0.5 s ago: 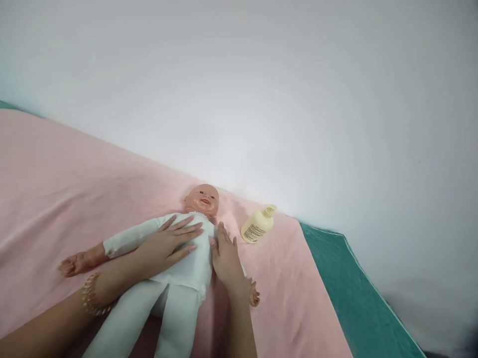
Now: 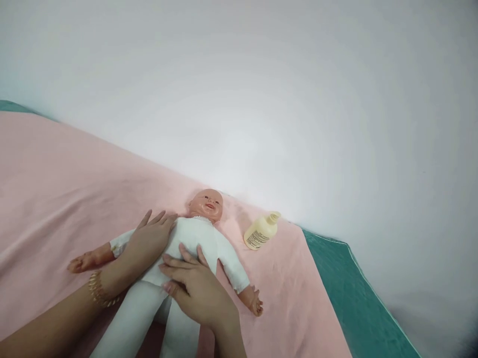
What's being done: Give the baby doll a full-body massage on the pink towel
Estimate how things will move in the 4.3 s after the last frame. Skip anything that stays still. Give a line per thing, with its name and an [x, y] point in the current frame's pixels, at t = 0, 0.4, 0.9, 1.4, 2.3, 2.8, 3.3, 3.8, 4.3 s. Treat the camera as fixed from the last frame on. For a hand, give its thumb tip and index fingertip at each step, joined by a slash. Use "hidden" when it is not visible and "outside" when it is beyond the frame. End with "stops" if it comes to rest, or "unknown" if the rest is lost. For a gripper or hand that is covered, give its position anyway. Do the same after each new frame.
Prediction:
left hand: [166, 231]/[177, 222] [172, 226]/[177, 219] [191, 260]/[203, 251] [196, 268]/[209, 251] [172, 229]/[181, 219] [179, 228]/[183, 217] [198, 302]/[208, 291] [187, 238]/[193, 221] [173, 229]/[183, 222]
right hand: [166, 280]/[154, 257] [185, 250]/[202, 226] [201, 263]/[220, 236] [200, 268]/[220, 236] [171, 277]/[172, 248] [193, 260]/[216, 235] [198, 287]/[220, 239] [198, 283]/[219, 239] [153, 307]/[160, 259]

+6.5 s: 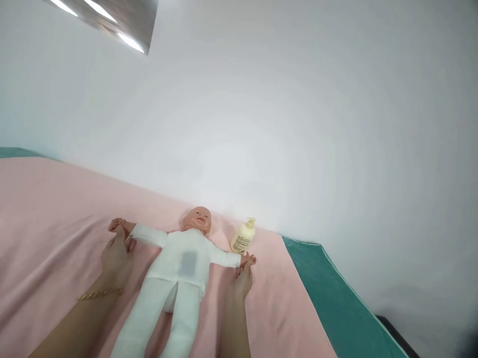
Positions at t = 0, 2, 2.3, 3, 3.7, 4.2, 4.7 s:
right hand: [252, 255]/[247, 251] [247, 255]/[248, 251] [246, 256]/[250, 254] [201, 269]/[194, 258] [232, 255]/[239, 248] [247, 261]/[247, 259] [244, 255]/[249, 250]

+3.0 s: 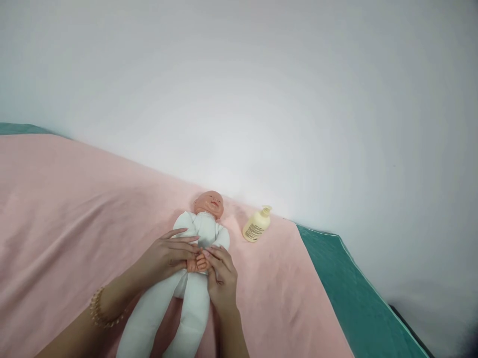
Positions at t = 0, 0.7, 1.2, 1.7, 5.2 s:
left hand: [191, 256]/[198, 256] [171, 226]/[170, 217] unknown
right hand: [212, 262]/[204, 252] [245, 249]/[253, 240] [261, 253]/[260, 250] [258, 248]/[263, 242] [249, 250]/[250, 241]

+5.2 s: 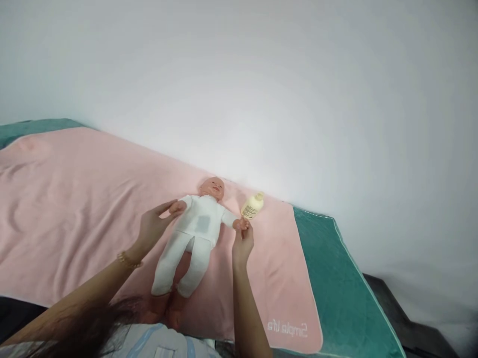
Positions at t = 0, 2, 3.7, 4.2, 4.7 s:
right hand: [240, 225]/[243, 218] [249, 238]/[253, 232] unknown

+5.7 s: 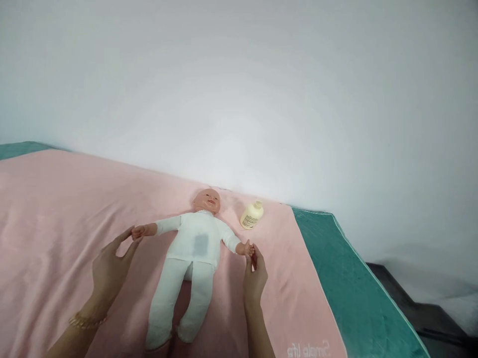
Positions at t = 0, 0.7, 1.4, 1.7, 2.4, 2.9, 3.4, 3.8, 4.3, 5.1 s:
left hand: [139, 237]/[134, 229] [135, 232]/[129, 227] [192, 254]/[203, 243] [183, 251]/[188, 238] [132, 237]/[133, 228] [176, 190]/[177, 189] [193, 197]/[192, 202] [188, 197]/[186, 195] [155, 248]/[152, 235] [158, 226]/[152, 216]
right hand: [249, 253]/[252, 245] [253, 247]/[258, 243] [205, 261]/[199, 252] [218, 256]/[217, 244] [253, 245]/[257, 241] [241, 206]/[237, 206] [231, 200]/[234, 197] [235, 209]/[234, 207] [226, 259]/[230, 247] [237, 238]/[238, 229]

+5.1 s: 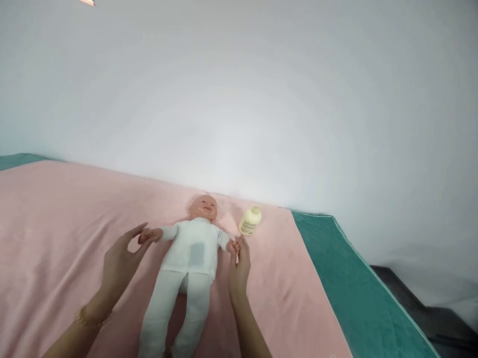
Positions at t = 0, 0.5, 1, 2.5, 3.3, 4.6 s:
left hand: [151, 235]/[145, 225] [184, 202]/[183, 204] [187, 205]/[187, 207] [145, 243]/[141, 231] [186, 203]/[184, 212] [147, 272]/[145, 261]
right hand: [234, 245]/[235, 236] [228, 208]/[223, 211] [226, 208]/[221, 212] [230, 257]/[232, 246] [226, 208]/[221, 212] [219, 283]/[225, 265]

